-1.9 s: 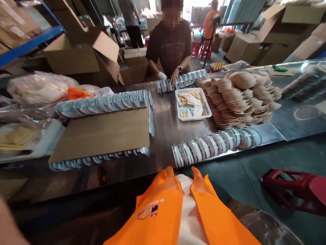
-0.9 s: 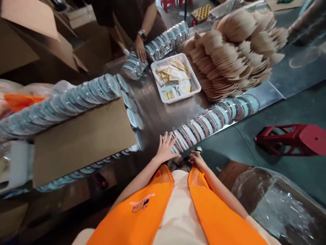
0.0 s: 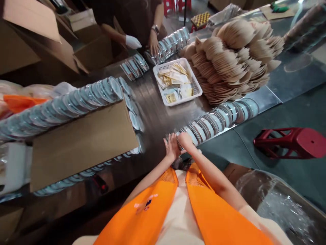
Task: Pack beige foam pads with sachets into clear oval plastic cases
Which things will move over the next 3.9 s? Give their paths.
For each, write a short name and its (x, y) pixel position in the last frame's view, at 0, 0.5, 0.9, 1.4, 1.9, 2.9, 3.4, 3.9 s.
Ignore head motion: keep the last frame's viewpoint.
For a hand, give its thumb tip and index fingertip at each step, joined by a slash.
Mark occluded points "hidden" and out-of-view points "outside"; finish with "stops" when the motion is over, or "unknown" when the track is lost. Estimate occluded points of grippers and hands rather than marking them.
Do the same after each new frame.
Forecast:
stack of clear oval plastic cases: (192, 134) (186, 140) (186, 138) (182, 141) (183, 140) (185, 138) (192, 131) (176, 141)
stack of clear oval plastic cases: (234, 113) (234, 113) (234, 113) (234, 113) (234, 113) (242, 108) (246, 105) (245, 105)
left hand: (184, 148)/(177, 134) (177, 159)/(174, 141) (177, 158)/(172, 140) (176, 156)/(165, 138) unknown
right hand: (179, 138)/(178, 141) (184, 154)/(184, 157) (177, 156)/(180, 159) (178, 157)/(180, 163) unknown

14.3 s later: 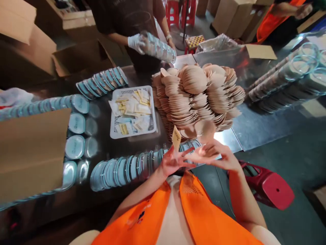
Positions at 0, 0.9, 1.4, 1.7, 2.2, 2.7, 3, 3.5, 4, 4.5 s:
beige foam pad: (205, 129) (205, 129) (205, 129) (205, 129) (187, 125) (220, 146) (196, 176) (205, 177) (196, 166) hidden
small pale sachet: hidden hidden hidden hidden (142, 120) (146, 131) (185, 141) (200, 187) hidden hidden
left hand: (175, 143)/(189, 149) (197, 159)/(200, 157) (197, 157)/(197, 158) (198, 157)/(198, 157) (148, 121)/(140, 119) (144, 132)/(147, 133) (186, 145)/(193, 152) (190, 165)/(192, 157) (185, 161)/(184, 162) (184, 160)/(184, 162)

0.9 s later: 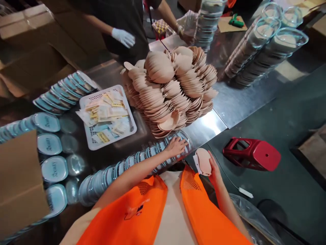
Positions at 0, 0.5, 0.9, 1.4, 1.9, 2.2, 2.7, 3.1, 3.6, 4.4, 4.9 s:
beige foam pad: (170, 122) (170, 122) (170, 122) (154, 116) (177, 129) (166, 166) (189, 162) (176, 155) hidden hidden hidden
small pale sachet: hidden hidden hidden (120, 122) (126, 133) (168, 133) (191, 172) hidden hidden hidden hidden
beige foam pad: hidden hidden hidden hidden (156, 120) (156, 120) (156, 120) (156, 120) (156, 120) (140, 120) (156, 108)
left hand: (185, 147)/(188, 144) (184, 145)/(185, 146) (186, 144)/(186, 145) (127, 121)/(117, 122) (123, 134)/(128, 134) (168, 137)/(177, 141) (177, 155)/(178, 146) (174, 152)/(174, 152) (172, 151)/(173, 152) (127, 126)/(120, 126) (119, 132)/(122, 130)

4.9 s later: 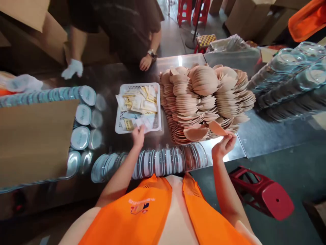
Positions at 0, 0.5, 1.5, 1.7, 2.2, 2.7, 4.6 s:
beige foam pad: (218, 129) (198, 172) (195, 182) (189, 186) (188, 180) hidden hidden
small pale blue sachet: (145, 123) (190, 140) (187, 176) (179, 181) hidden hidden hidden
beige foam pad: (196, 133) (196, 133) (196, 133) (196, 133) (196, 133) (196, 133) (205, 130)
left hand: (146, 126)/(148, 125) (201, 149)/(204, 145) (175, 165)/(180, 163) (176, 167)/(180, 165) (177, 167)/(179, 166) (178, 164)/(179, 163) (146, 123)/(146, 127)
right hand: (229, 136)/(221, 133) (206, 182)/(199, 179) (199, 182)/(200, 174) (192, 185)/(198, 176) (185, 180)/(190, 171) (182, 166)/(184, 157) (213, 133)/(212, 133)

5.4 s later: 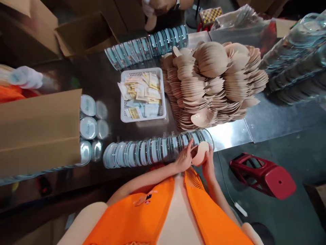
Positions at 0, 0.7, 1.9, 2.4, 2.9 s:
beige foam pad: (200, 154) (182, 158) hidden hidden hidden
beige foam pad: (202, 119) (202, 119) (201, 115) (194, 143) (180, 149)
small pale sachet: hidden hidden hidden (148, 111) (174, 143)
left hand: (192, 154)/(192, 140) (174, 153)/(176, 151) (164, 123)/(163, 123) (146, 112)/(147, 115) unknown

